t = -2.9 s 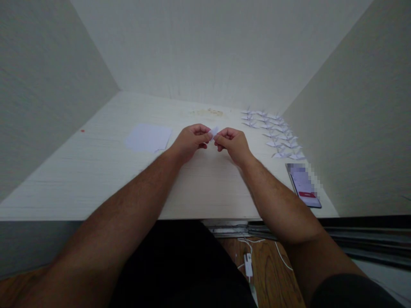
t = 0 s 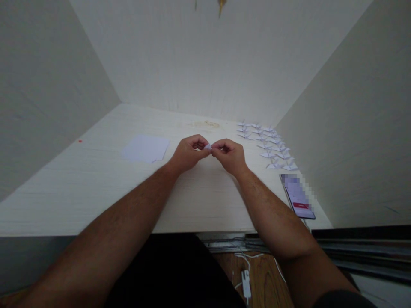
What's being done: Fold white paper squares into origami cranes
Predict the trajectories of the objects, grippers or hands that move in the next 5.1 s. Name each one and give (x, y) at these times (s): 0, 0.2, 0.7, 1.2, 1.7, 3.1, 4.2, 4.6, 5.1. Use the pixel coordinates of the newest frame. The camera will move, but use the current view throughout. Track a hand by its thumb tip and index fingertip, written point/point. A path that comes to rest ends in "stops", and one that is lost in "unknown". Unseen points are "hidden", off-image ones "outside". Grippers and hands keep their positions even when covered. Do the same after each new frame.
left hand: (213, 152)/(208, 148) (213, 151)/(208, 148) (212, 150)/(208, 148) (213, 150)/(210, 150) (212, 149)/(210, 149) (209, 144)/(206, 147) (212, 151)/(209, 152) (210, 150)/(207, 151) (211, 147)/(208, 145)

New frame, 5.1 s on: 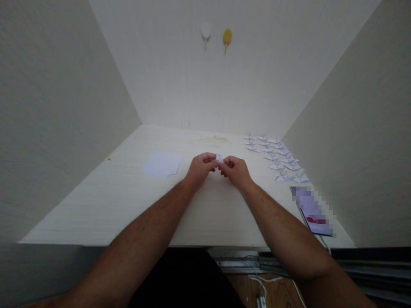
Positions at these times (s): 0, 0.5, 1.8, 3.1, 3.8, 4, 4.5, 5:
left hand: (221, 162)/(218, 160) (220, 160)/(218, 163) (218, 160)/(219, 161) (218, 156)/(217, 159) (214, 161)/(218, 160) (218, 163)/(218, 162) (213, 165)/(215, 160) (216, 160)/(213, 161)

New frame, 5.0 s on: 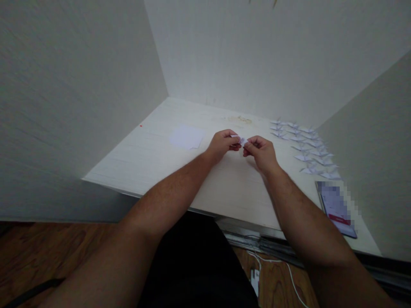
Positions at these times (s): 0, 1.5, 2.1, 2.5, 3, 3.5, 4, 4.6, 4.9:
left hand: (241, 139)/(237, 139) (248, 144)/(247, 132) (242, 139)/(241, 140) (243, 140)/(241, 140) (245, 141)/(242, 141) (246, 140)/(241, 139) (246, 139)/(244, 137) (249, 146)/(243, 140) (247, 143)/(242, 143)
right hand: (244, 143)/(246, 145) (245, 142)/(246, 143) (247, 140)/(249, 142) (246, 141)/(248, 142) (245, 143)/(246, 145) (246, 142)/(247, 143) (247, 138)/(251, 139) (245, 140)/(248, 145) (242, 143)/(245, 148)

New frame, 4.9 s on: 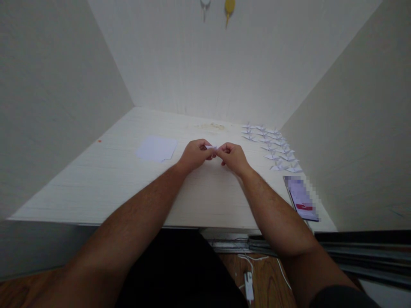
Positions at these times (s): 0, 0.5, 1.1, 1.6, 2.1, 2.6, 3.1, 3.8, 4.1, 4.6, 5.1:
white origami crane: (215, 149) (214, 150) (215, 151) (216, 150) (219, 152) (220, 146) (219, 145) (217, 142) (210, 139) (218, 143) (244, 149)
left hand: (217, 150)/(213, 151) (212, 146)/(209, 147) (213, 145)/(209, 151) (211, 144)/(208, 149) (209, 147)/(210, 154) (212, 145)/(209, 150) (210, 143)/(206, 148) (207, 142)/(206, 145) (201, 140)/(202, 141) (206, 143)/(207, 144) (206, 151)/(204, 153)
right hand: (213, 151)/(218, 154) (217, 151)/(218, 156) (221, 154)/(219, 157) (222, 154)/(221, 157) (231, 153)/(229, 159) (232, 141)/(232, 146) (232, 144)/(231, 147) (228, 143)/(229, 146) (226, 145)/(230, 142) (226, 145)/(225, 147) (253, 147)/(250, 148)

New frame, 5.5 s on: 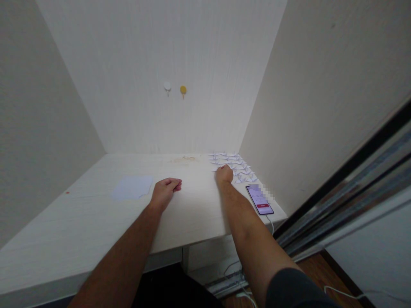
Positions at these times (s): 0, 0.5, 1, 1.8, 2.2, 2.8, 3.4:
right hand: (222, 168)/(221, 170) (222, 167)/(222, 169) (223, 168)/(223, 168) (201, 172)/(202, 175) (207, 174)/(211, 176) stops

